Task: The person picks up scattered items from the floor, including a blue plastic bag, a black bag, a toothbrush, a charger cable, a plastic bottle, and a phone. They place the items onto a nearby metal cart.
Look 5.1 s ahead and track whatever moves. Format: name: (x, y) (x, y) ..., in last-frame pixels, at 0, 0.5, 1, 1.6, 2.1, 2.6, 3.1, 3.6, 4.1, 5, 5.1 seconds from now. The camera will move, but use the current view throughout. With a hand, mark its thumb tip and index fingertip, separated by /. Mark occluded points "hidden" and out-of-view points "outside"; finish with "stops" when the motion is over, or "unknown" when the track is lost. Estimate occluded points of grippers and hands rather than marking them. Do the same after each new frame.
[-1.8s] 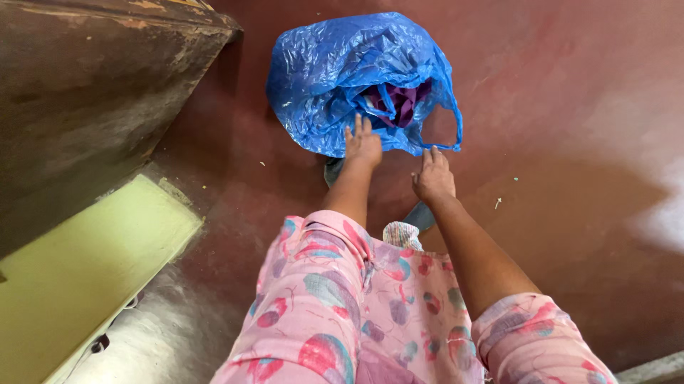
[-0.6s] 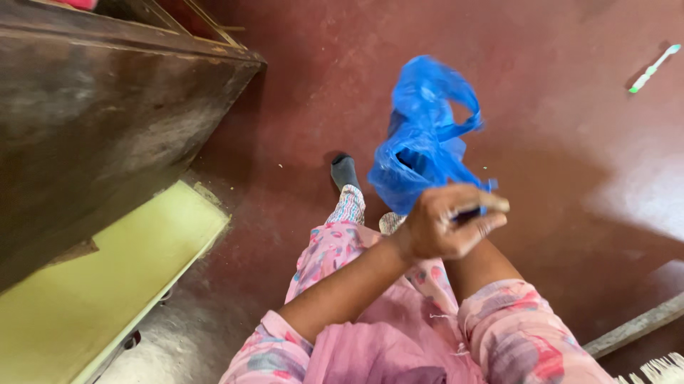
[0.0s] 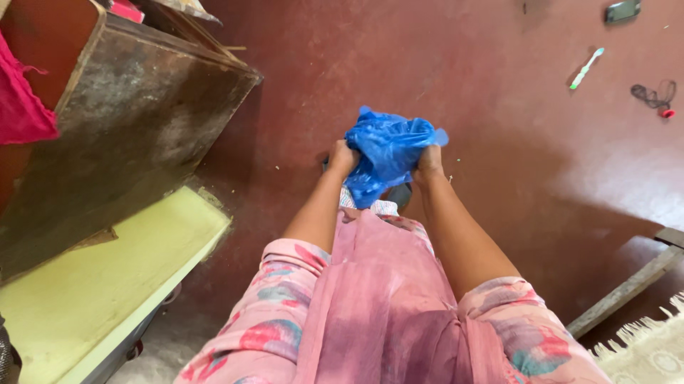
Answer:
blue plastic bag: (387, 151) (373, 149) (427, 120) (416, 155) (388, 131) (385, 154) (404, 164) (379, 142) (410, 114) (485, 35) (479, 24)
left hand: (367, 148)/(357, 140) (395, 109)/(401, 122) (423, 137)/(422, 82) (402, 132)/(397, 116) (381, 94)/(390, 110) (383, 93)/(371, 41) (411, 175)/(441, 87) (386, 119)/(375, 94) (396, 136)/(427, 38) (472, 72)/outside (463, 46)/outside
right hand: (423, 122)/(406, 123) (374, 159)/(386, 114) (449, 90)/(447, 97) (430, 94)/(429, 98) (383, 178)/(436, 73) (384, 146)/(405, 115) (446, 92)/(414, 107) (372, 157)/(378, 68) (418, 106)/(434, 74) (495, 18)/outside (487, 11)/outside

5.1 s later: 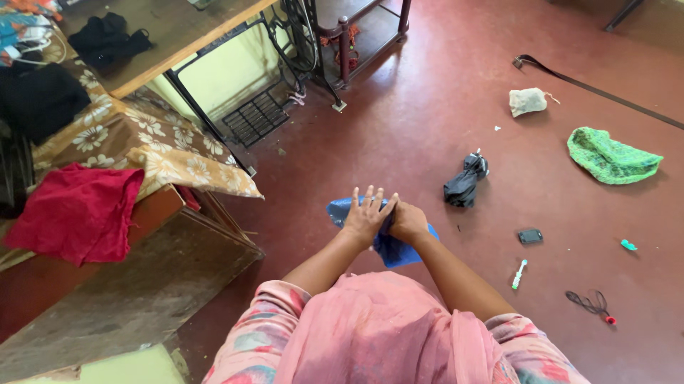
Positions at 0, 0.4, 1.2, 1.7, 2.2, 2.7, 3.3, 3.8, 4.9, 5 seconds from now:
blue plastic bag: (387, 231) (380, 211) (379, 164) (362, 142) (391, 115) (405, 85) (394, 67) (408, 63) (354, 47) (354, 47)
left hand: (372, 241)/(395, 194) (367, 203)/(375, 178) (360, 138)/(370, 116) (348, 113)/(355, 91) (387, 80)/(392, 58) (401, 48)/(407, 32) (392, 21)/(391, 7) (404, 22)/(393, 13) (417, 58)/(409, 62) (420, 62)/(410, 66)
right hand: (387, 225)/(391, 208) (388, 231)/(389, 173) (377, 149)/(377, 118) (362, 124)/(358, 85) (402, 81)/(396, 66) (411, 55)/(412, 29) (401, 31)/(395, 14) (404, 41)/(408, 44) (414, 67)/(409, 70) (418, 61)/(411, 64)

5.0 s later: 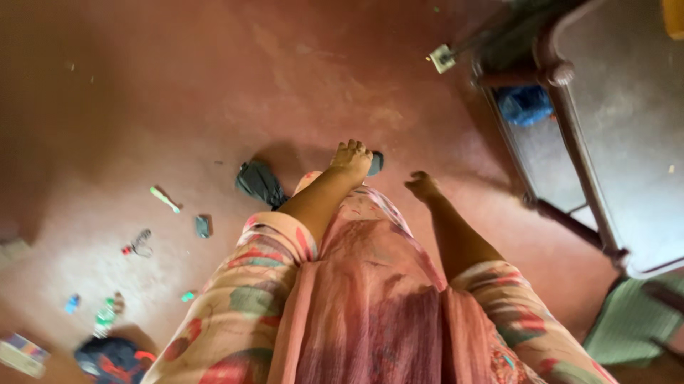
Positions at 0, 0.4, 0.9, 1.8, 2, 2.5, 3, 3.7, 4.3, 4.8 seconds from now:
black folded umbrella: (261, 183) (261, 183) (261, 183) (261, 183) (264, 190) (248, 255) (247, 285) (289, 285) (357, 265) (593, 152)
left hand: (359, 169)/(365, 154) (327, 211)/(322, 197) (265, 291)/(260, 282) (288, 230)/(276, 224) (290, 230)/(277, 224) (268, 270)/(240, 255) (262, 287)/(248, 269) (281, 264)/(286, 254) (323, 235)/(329, 215) (337, 224)/(336, 200)
right hand: (401, 181)/(409, 171) (408, 194)/(416, 180) (303, 253)/(301, 241) (269, 196)/(272, 192) (272, 189)/(275, 186) (270, 241)/(271, 239) (278, 277)/(243, 262) (319, 279)/(309, 260) (382, 258)/(388, 230) (569, 143)/(626, 139)

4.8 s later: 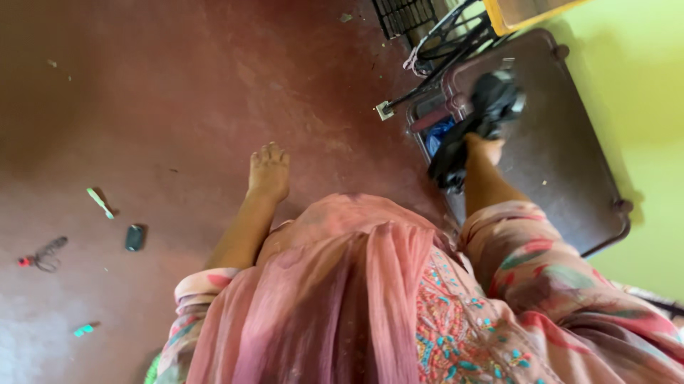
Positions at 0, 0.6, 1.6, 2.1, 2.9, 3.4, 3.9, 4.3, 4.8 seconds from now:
black folded umbrella: (477, 128) (501, 96) stops
black mobile phone: (135, 237) (135, 237) (135, 237) (135, 237) (135, 237) (135, 237) (135, 237) (158, 246) (197, 231)
left hand: (281, 174)/(283, 152) (274, 186)/(267, 169) (143, 345)/(114, 342) (117, 336)/(100, 336) (94, 293)/(83, 290) (119, 252)/(107, 248) (139, 247)/(130, 246) (138, 253)/(129, 254) (166, 254)/(155, 253)
right hand: (465, 134)/(502, 137) (345, 139)/(349, 127) (197, 250)/(186, 242) (147, 254)/(141, 249) (97, 235)/(93, 228) (128, 236)/(117, 233) (143, 235)/(132, 235) (166, 233)/(165, 218) (189, 239)/(195, 225)

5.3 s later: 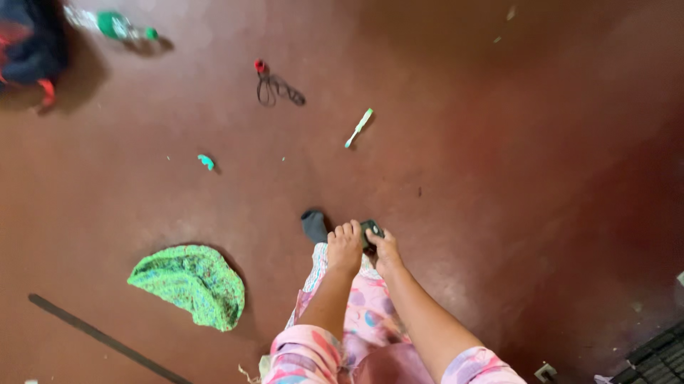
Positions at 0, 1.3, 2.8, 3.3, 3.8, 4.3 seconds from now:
black mobile phone: (371, 234) outside outside outside outside hidden
left hand: (355, 240)/(352, 218) outside outside outside outside outside
right hand: (367, 229)/(370, 226) outside outside outside outside outside

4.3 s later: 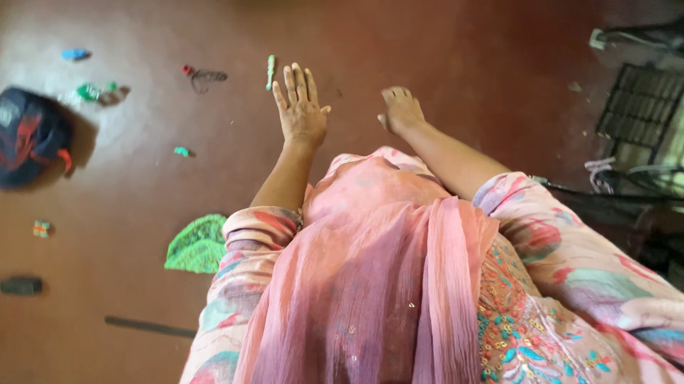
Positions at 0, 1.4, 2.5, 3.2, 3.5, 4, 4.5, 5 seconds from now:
red whistle with black cord: (203, 77) (203, 77) (203, 77) (203, 77) (203, 77) (220, 70) (215, 35) outside
left hand: (328, 108)/(304, 71) (200, 54)/(154, 39) (202, 38)/(174, 22) (226, 77)/(211, 67) (220, 81)/(209, 79) (242, 70)/(231, 71) (201, 37)/(210, 48) (176, 7)/(180, 25)
right hand: (380, 118)/(385, 92) (259, 38)/(241, 6) (230, 40)/(219, 14) (246, 74)/(238, 60) (241, 87)/(233, 77) (243, 74)/(242, 62) (206, 30)/(206, 33) outside

